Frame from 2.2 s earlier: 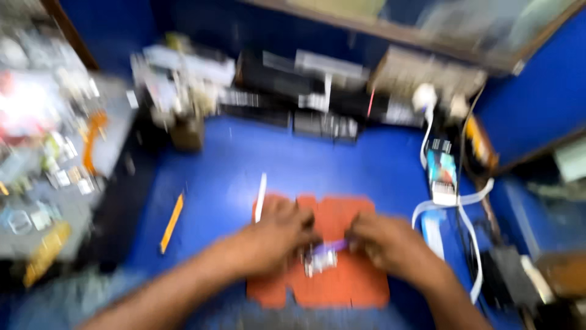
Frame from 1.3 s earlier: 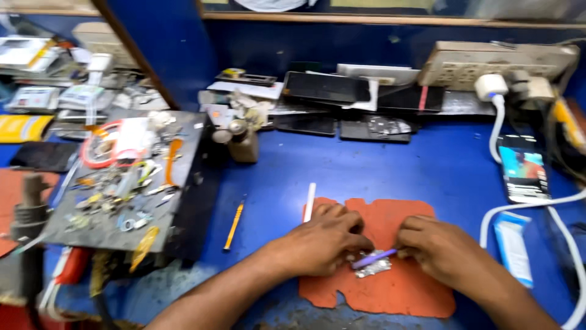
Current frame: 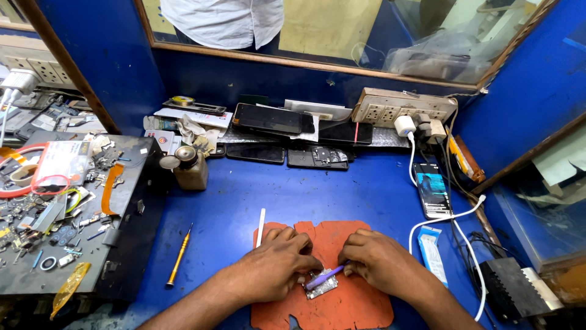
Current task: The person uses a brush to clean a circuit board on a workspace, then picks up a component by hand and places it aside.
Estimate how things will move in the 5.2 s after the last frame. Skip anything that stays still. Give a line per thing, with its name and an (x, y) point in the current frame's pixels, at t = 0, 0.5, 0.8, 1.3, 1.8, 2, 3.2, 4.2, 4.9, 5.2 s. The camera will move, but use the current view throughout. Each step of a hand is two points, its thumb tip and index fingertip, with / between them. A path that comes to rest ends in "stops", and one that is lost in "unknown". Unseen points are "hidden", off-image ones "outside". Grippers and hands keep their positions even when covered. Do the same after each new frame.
purple toothbrush: (331, 273) (331, 271) (339, 269) (342, 267) (342, 267) (342, 267) (342, 267) (342, 267) (333, 268) (332, 270)
left hand: (300, 279)/(317, 274) (299, 278)/(319, 273) (300, 281)/(320, 274) (294, 290)/(316, 279) (296, 283)/(317, 274) stops
right hand: (347, 275)/(345, 263) (344, 272)/(337, 257) (352, 246)/(344, 229) (335, 183)/(336, 128) (315, 147)/(374, 54) (329, 134)/(400, 44) (345, 122)/(388, 66) (336, 130)/(346, 123) (354, 293)/(343, 262) (346, 276)/(345, 262)

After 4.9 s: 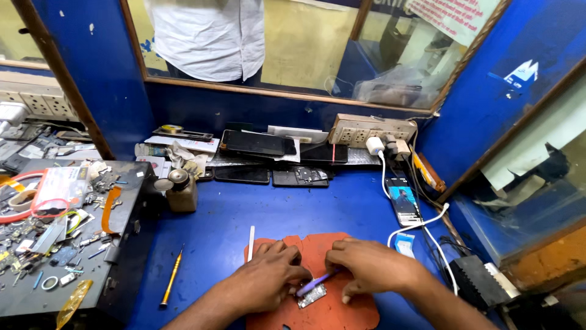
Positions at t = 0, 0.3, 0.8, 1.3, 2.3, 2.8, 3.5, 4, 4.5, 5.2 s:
right hand: (345, 298)/(333, 269) (337, 284)/(335, 271) (342, 278)/(341, 269) (343, 279)/(345, 272) (338, 283)/(344, 274) (344, 279)/(349, 273) (338, 282)/(342, 275) (347, 278)/(350, 271) (341, 282)/(343, 274) (348, 279)/(350, 272)

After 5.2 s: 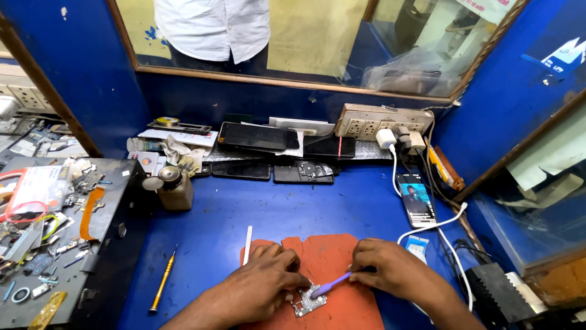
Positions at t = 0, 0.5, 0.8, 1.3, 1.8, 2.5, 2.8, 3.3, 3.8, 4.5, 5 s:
purple toothbrush: (337, 281) (324, 286) (329, 284) (315, 287) (331, 282) (337, 288) (331, 291) (333, 297) (338, 300) (345, 301) (329, 308)
left hand: (290, 297)/(308, 289) (287, 296)/(309, 288) (283, 297)/(305, 292) (282, 297)/(303, 291) (289, 298)/(308, 290) (292, 304)/(309, 296) (292, 300)/(311, 292) (287, 308)/(313, 295) stops
right hand: (352, 282)/(355, 275) (341, 288)/(344, 280) (345, 284)/(348, 275) (336, 290)/(338, 282) (348, 282)/(344, 275) (355, 287)/(350, 280) (353, 290)/(348, 281) (357, 291)/(352, 289) (362, 289)/(356, 290) (364, 288)/(357, 288) (358, 293)/(349, 292)

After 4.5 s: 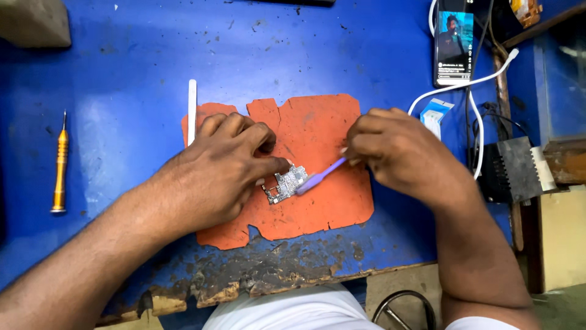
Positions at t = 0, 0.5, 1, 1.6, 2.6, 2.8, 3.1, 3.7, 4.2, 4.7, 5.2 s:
purple toothbrush: (328, 171) (304, 178) (316, 165) (314, 163) (312, 178) (319, 165) (319, 165) (336, 145) (427, 36) (321, 167) (444, 41)
right hand: (355, 157)/(347, 157) (345, 162)/(335, 162) (347, 155)/(336, 154) (356, 155)/(340, 146) (351, 164)/(336, 159) (350, 159)/(341, 153) (354, 156)/(341, 154) (377, 142)/(360, 129) (431, 54)/(441, 42) (351, 153)/(338, 153) (451, 60)/(459, 50)

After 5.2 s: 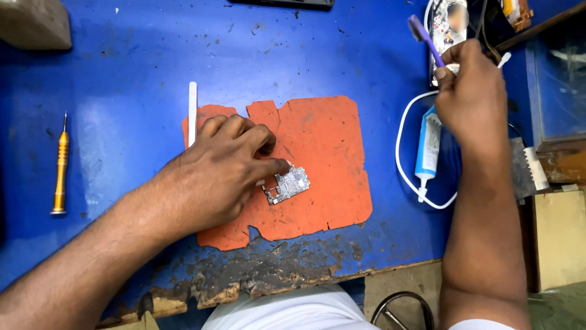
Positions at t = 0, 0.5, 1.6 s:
purple toothbrush: (434, 51) (343, 138) (306, 177)
right hand: (441, 69)/(448, 60) (369, 137)/(367, 129) (342, 171)/(330, 170)

